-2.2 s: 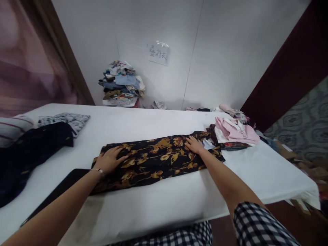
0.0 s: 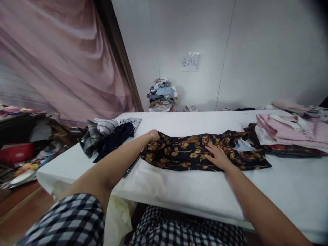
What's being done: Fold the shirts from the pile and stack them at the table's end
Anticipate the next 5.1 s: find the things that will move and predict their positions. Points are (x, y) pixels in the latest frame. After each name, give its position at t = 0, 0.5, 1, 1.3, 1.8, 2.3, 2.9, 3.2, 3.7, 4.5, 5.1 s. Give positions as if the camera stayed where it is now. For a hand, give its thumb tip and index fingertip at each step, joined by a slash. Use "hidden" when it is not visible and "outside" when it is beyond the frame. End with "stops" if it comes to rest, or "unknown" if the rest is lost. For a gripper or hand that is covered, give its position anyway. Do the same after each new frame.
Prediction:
black and gold floral shirt: (197, 152) (210, 152) (201, 152) (187, 152) (187, 153) (187, 156) (186, 154) (190, 153) (192, 151) (205, 152) (203, 153)
right hand: (205, 155)/(204, 147) (210, 152)/(208, 144) (207, 156)/(203, 148) (202, 157)/(198, 153) (230, 132)/(235, 134) (230, 136)/(232, 134) (198, 140)/(201, 133) (183, 151)/(183, 143) (178, 149)/(177, 144) (206, 153)/(207, 142) (217, 169)/(217, 169)

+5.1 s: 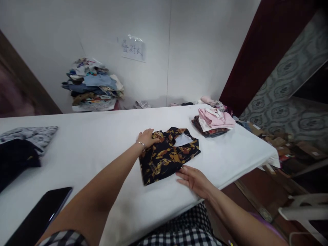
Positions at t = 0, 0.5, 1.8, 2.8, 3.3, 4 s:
black and gold floral shirt: (167, 154) (166, 155) (156, 169) (158, 169) stops
left hand: (158, 139)/(154, 130) (165, 138)/(164, 129) (133, 182)/(124, 165) (139, 156)/(136, 155) (143, 155)/(142, 157) (144, 170)/(141, 158)
right hand: (183, 168)/(182, 166) (175, 159)/(176, 157) (182, 171)/(180, 154) (176, 155)/(178, 144) (175, 151)/(172, 150) (178, 168)/(179, 158)

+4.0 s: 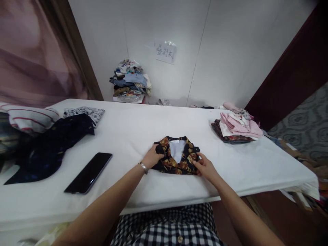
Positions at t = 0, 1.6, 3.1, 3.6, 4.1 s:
black and gold floral shirt: (176, 157) (213, 122) hidden hidden hidden
right hand: (193, 161)/(195, 154) (219, 124)/(220, 121) unknown

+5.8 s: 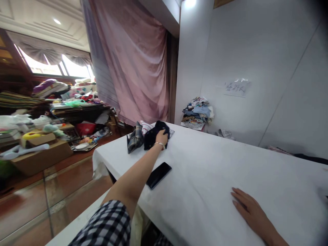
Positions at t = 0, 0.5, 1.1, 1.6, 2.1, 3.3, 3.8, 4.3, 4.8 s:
navy shirt with blue and yellow dots: (155, 135) (199, 166) (217, 169) (223, 174) (224, 175) (230, 176) (238, 180) (232, 182) (250, 189)
right hand: (234, 203)/(230, 194) (242, 199)/(243, 181) (301, 208)/(305, 208) (301, 206)/(316, 202) (322, 213)/outside (327, 216)/outside (327, 216)/outside (291, 200)/(282, 198) outside

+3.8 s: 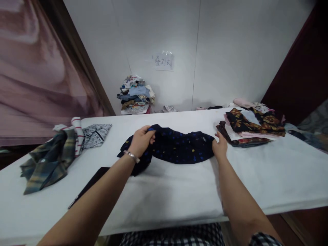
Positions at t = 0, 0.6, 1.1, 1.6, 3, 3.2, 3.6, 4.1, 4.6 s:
navy shirt with blue and yellow dots: (173, 146) (166, 151) (178, 149) (178, 148) (163, 131) (166, 133) (163, 142) (166, 141) (167, 152)
left hand: (155, 131)/(154, 133) (187, 169)/(189, 157) (153, 145)/(143, 134) (124, 128)/(128, 123) (111, 105)/(110, 105) (134, 100)/(127, 98) (148, 158)/(150, 155) (148, 159)/(149, 159) (142, 175)/(144, 169)
right hand: (214, 140)/(216, 131) (197, 143)/(195, 144) (221, 130)/(214, 124) (255, 123)/(236, 119) (242, 73)/(231, 70) (204, 82)/(208, 78) (196, 155)/(193, 151) (204, 152)/(201, 152) (216, 163)/(211, 160)

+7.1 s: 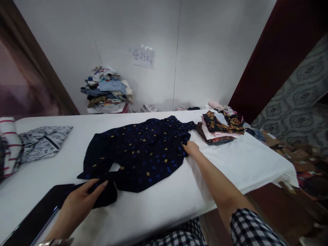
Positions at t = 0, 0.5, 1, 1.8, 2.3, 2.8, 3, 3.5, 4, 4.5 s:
navy shirt with blue and yellow dots: (143, 152) (147, 152) (153, 156) (163, 153) (164, 165) (164, 171) (162, 168) (161, 169) (167, 164) (167, 163)
left hand: (107, 183)/(103, 184) (115, 184)/(114, 184) (142, 182)/(139, 188) (128, 167)/(132, 165) (101, 201)/(107, 195) (111, 198)/(114, 194) (135, 172)/(137, 163) (112, 152)/(114, 154) (118, 137)/(117, 139) (132, 142)/(129, 142)
right hand: (182, 144)/(185, 145) (195, 142)/(194, 139) unknown

